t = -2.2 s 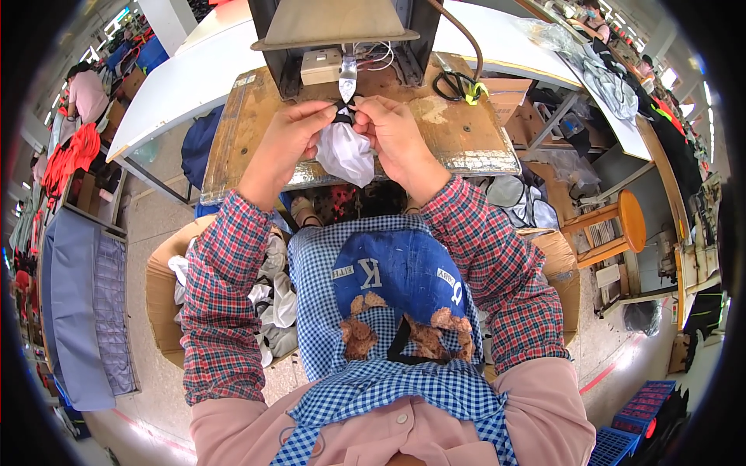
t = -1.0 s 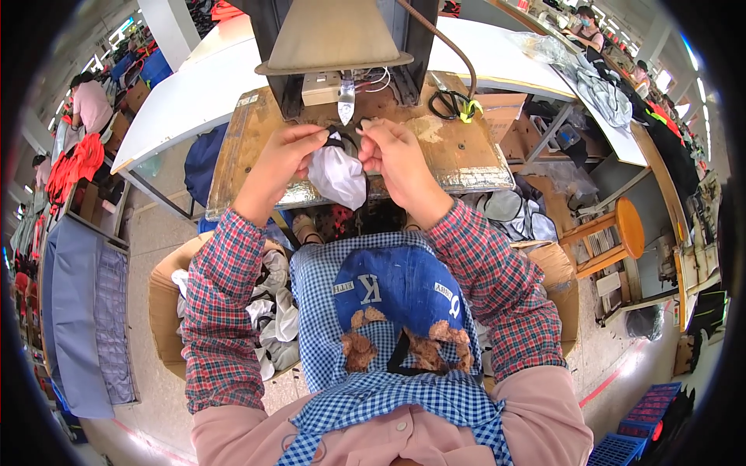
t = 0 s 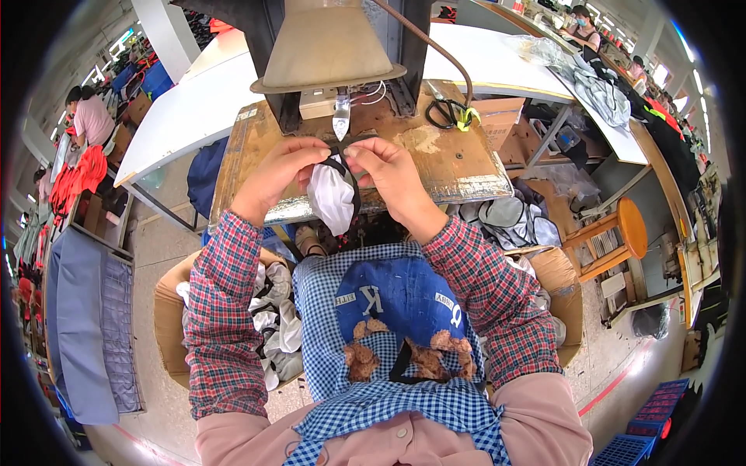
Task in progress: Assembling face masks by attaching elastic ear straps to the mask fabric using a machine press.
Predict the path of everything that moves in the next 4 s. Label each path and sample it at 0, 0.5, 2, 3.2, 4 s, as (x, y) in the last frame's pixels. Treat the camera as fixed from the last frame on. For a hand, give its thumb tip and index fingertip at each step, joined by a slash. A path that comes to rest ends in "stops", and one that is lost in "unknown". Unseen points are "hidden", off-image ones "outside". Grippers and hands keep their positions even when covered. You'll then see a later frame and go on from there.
white fabric mask with black trim: (332, 193) (334, 185) (494, 283) hidden hidden
white fabric mask with black trim: hidden hidden hidden (228, 317) (345, 311)
left hand: (322, 151)/(329, 154) (324, 142)/(330, 146) (246, 311)/(245, 308) (214, 321)/(210, 322) (314, 267)/(317, 258)
right hand: (353, 151)/(348, 153) (353, 140)/(349, 143) (491, 289)/(500, 264) (482, 253)/(479, 243) (362, 289)/(347, 284)

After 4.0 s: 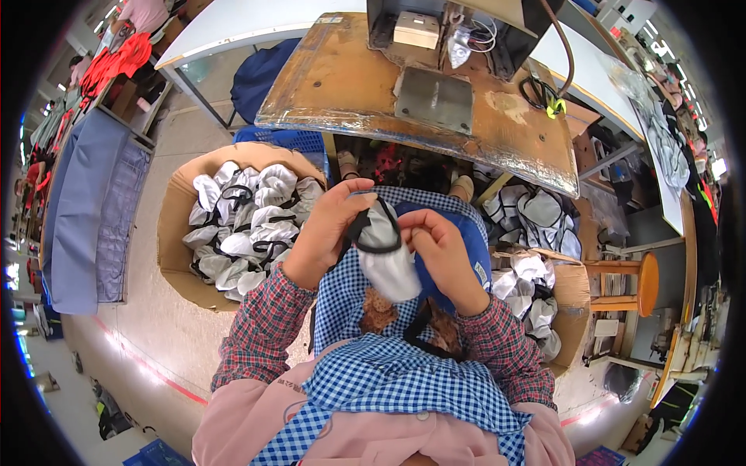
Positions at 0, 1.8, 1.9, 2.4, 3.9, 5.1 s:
white fabric mask with black trim: (386, 250) (383, 294) (379, 297) (380, 281) (388, 95) (386, 175)
left hand: (370, 192)/(374, 184) (388, 240)/(401, 247) (389, 242)/(400, 249) (420, 242)/(415, 233) (421, 66)/(407, 65) (403, 134)/(420, 138)
right hand: (412, 234)/(397, 223) (428, 265)/(408, 244) (429, 268)/(412, 248) (430, 248)/(434, 240) (459, 79)/(460, 81) (442, 130)/(426, 135)

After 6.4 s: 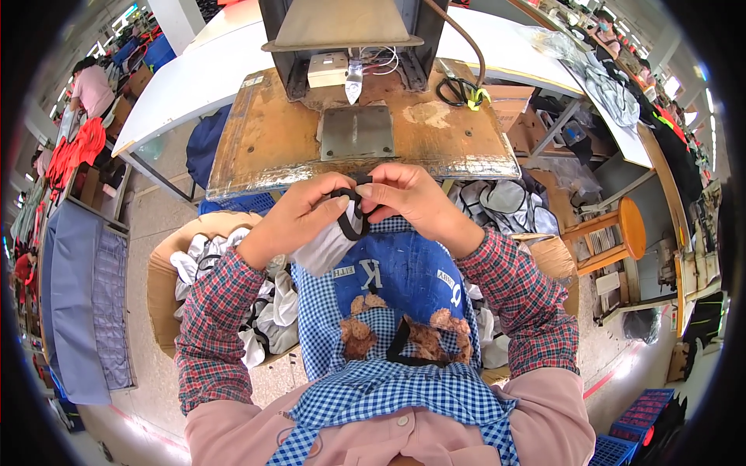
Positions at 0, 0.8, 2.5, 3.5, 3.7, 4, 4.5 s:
white fabric mask with black trim: (330, 235) (336, 191) (342, 156) (329, 191) (350, 220) (434, 247) (386, 267)
left hand: (344, 204)/(349, 197) (338, 157)/(341, 155) (337, 115)/(347, 118) (322, 141)/(331, 141) (353, 177)/(357, 179) (377, 229)/(383, 205) (386, 236)/(381, 223)
right hand: (364, 188)/(363, 195) (367, 141)/(365, 153) (367, 101)/(363, 110) (376, 167)/(377, 182) (360, 216)/(365, 177) (442, 240)/(439, 215) (402, 243)/(402, 213)

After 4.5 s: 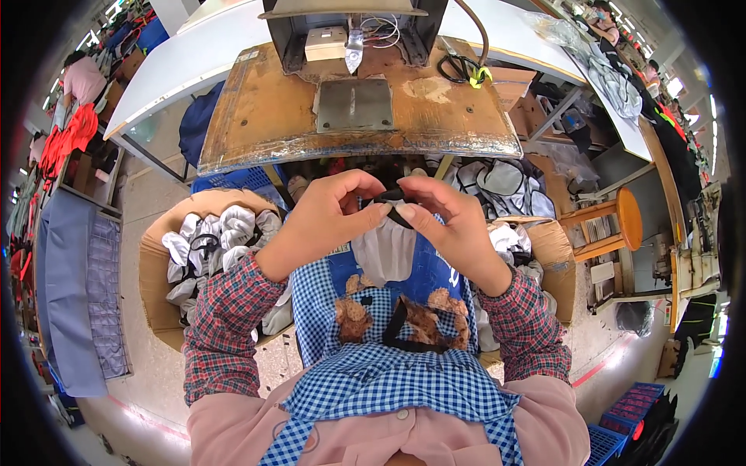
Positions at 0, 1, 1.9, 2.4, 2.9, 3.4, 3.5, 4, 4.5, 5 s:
white fabric mask with black trim: (384, 242) (384, 259) (362, 238) (340, 202) (327, 146) (328, 131) (327, 131) (345, 184) (541, 269) (542, 270)
left hand: (384, 209)/(379, 196) (389, 223)/(380, 208) (372, 198)/(365, 191) (348, 156)/(342, 154) (338, 98)/(337, 108) (336, 82)/(335, 91) (335, 80)/(334, 90) (350, 131)/(348, 136) (306, 209)/(297, 211) (291, 206)/(283, 210)
right hand: (401, 217)/(401, 186) (436, 192)/(435, 189) (396, 182)/(397, 179) (383, 137)/(381, 147) (370, 86)/(366, 97) (367, 75)/(359, 84) (365, 73)/(358, 83) (347, 148)/(346, 145) (536, 267)/(544, 266) (515, 267)/(532, 253)

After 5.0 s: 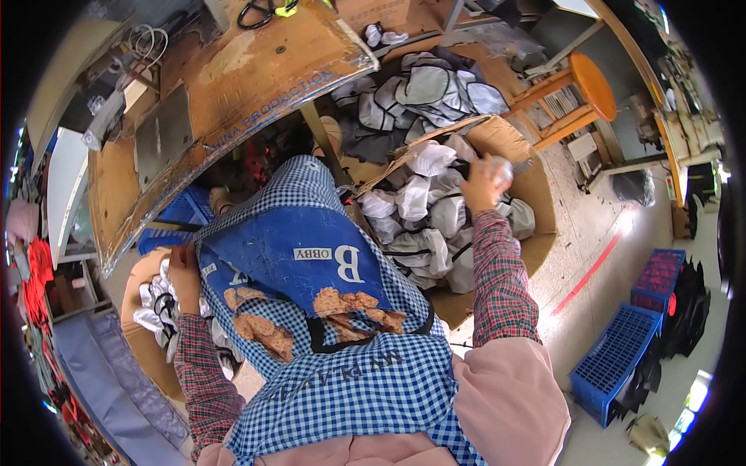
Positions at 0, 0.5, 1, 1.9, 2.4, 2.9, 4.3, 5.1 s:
white fabric mask with black trim: hidden hidden (197, 340) (152, 334) (186, 313) (198, 314) (212, 355) (133, 256)
left hand: (190, 246)/(189, 252) (181, 272)/(181, 271) (190, 341)/(187, 342) (136, 326)/(131, 319) (173, 302)/(164, 297) (183, 302)/(172, 289) (221, 334)/(231, 313) (124, 210)/(138, 201)
right hand: (464, 182)/(478, 158) (473, 167)/(482, 153) (404, 155)/(402, 143) (297, 192)/(286, 181) (197, 295)/(193, 272) (201, 287)/(192, 270) (239, 306)/(206, 304) (140, 183)/(144, 176)

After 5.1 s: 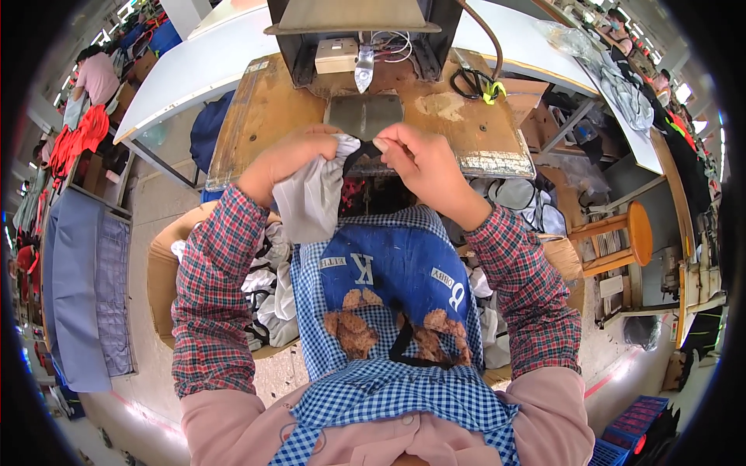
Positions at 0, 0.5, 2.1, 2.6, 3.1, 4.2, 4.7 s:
white fabric mask with black trim: (312, 192) (315, 146) (311, 139) (312, 159) (342, 212) (327, 206) (335, 164)
left hand: (334, 151)/(347, 155) (336, 105)/(337, 115) (329, 106)/(351, 97) (329, 123)/(348, 106) (347, 192)/(346, 153) (340, 164)/(343, 159) (340, 117)/(348, 115)
right hand: (382, 148)/(384, 145) (377, 101)/(380, 101) (378, 88)/(377, 92) (374, 105)/(370, 112) (363, 171)/(357, 181) (374, 149)/(372, 166) (373, 105)/(370, 120)

